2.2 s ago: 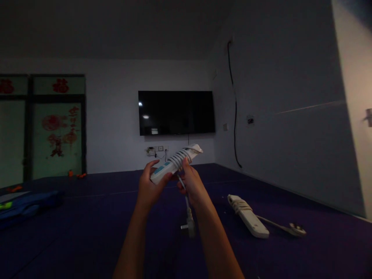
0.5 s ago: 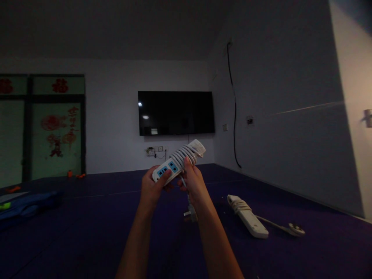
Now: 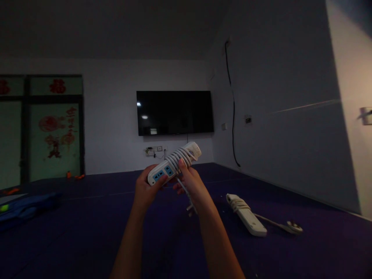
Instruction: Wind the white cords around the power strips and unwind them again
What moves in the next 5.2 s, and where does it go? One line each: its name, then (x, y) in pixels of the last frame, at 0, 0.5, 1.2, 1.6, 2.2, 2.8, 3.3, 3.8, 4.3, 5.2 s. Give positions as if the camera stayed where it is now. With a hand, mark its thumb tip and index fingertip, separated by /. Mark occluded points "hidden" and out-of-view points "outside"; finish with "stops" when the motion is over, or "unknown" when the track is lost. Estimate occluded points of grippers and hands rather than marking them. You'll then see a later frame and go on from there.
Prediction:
white corded power strip with blue sockets: (175, 163) (176, 162) (173, 165) (160, 161) (157, 155) (153, 151) (160, 150) (168, 149) (179, 150) (187, 154)
left hand: (167, 176)/(161, 168) (169, 179)/(163, 170) (158, 167)/(167, 171) (148, 167)/(156, 167) (144, 165)/(152, 163) (154, 166)/(152, 162) (161, 169)/(142, 157) (167, 170)/(154, 154) (178, 175)/(167, 154) (180, 185)/(172, 159)
right hand: (179, 159)/(175, 170) (178, 161)/(177, 167) (176, 162)/(175, 165) (181, 168)/(175, 166) (168, 176)/(162, 167) (158, 177)/(159, 159) (159, 170)/(164, 158) (163, 168)/(168, 157) (172, 166)/(175, 160) (184, 166)/(186, 165)

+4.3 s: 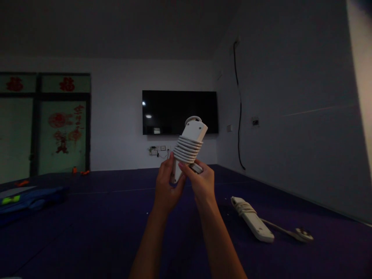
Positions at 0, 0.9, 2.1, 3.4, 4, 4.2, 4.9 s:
white corded power strip with blue sockets: (188, 150) (195, 154) (225, 211) (229, 213) (228, 213) (227, 212) (231, 217)
left hand: (186, 175)/(176, 153) (188, 185)/(180, 159) (176, 173)/(171, 160) (176, 176)/(172, 165) (178, 178)/(175, 167) (178, 178)/(175, 169) (195, 213)/(195, 208)
right hand: (180, 165)/(183, 160) (191, 166)/(193, 165) (234, 218)/(230, 217) (233, 220)/(234, 215) (227, 223)/(228, 213) (223, 222)/(222, 214) outside

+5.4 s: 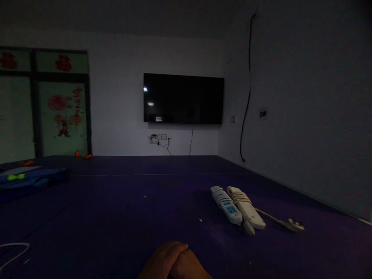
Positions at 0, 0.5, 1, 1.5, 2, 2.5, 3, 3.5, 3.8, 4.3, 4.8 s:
right hand: (166, 271)/(162, 268) (165, 273)/(164, 272) (164, 278)/(165, 273) (164, 275)/(168, 278) (165, 271)/(166, 276) (164, 274)/(166, 278) (165, 273)/(163, 276) (166, 272)/(165, 274) (167, 272)/(165, 271) (165, 271)/(166, 274) (165, 269)/(162, 272)

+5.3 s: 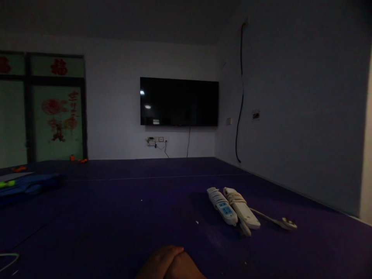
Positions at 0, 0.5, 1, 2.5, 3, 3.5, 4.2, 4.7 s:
left hand: outside/(184, 253) outside/(185, 252) outside/(186, 252) outside/(185, 252) outside/(185, 251) (173, 266)/(169, 226) (178, 272)/(175, 228) (178, 271)/(176, 229)

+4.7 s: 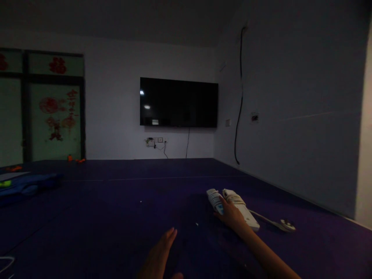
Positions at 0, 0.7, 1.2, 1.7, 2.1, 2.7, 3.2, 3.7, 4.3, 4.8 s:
white corded power strip with blue sockets: (219, 205) (217, 205) (208, 196) (169, 217) (161, 236) (155, 234) (151, 231) (155, 237) (155, 245) (154, 244)
left hand: (179, 274)/(177, 231) (180, 277)/(179, 233) (179, 278)/(177, 236) (154, 238)/(172, 229) (164, 236)/(169, 234) (157, 233)/(163, 234) (152, 232)/(155, 231) (155, 238)/(160, 240) (152, 247)/(163, 252) (154, 240)/(160, 243)
right hand: (218, 213)/(220, 197) (222, 215)/(218, 198) (211, 200)/(211, 189) (181, 219)/(167, 234) (172, 234)/(163, 248) (164, 247)/(156, 258) (176, 234)/(176, 240) (186, 230)/(184, 232) (167, 262)/(157, 266) (176, 245)/(168, 241)

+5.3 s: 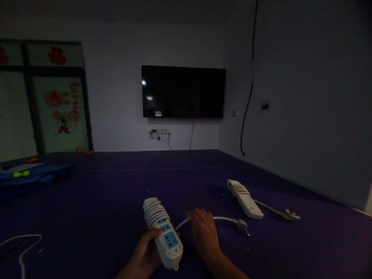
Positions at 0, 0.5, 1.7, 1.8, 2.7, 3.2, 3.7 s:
left hand: (162, 230)/(168, 227) (161, 230)/(169, 225) (160, 222)/(167, 234) (161, 223)/(167, 234) (165, 226)/(170, 237) (166, 227)/(167, 226) (166, 233)/(168, 229)
right hand: (194, 221)/(184, 215) (178, 243)/(171, 240) (188, 220)/(187, 223) (189, 220)/(187, 222) (181, 232)/(177, 233) (190, 220)/(186, 220) (179, 239)/(175, 240)

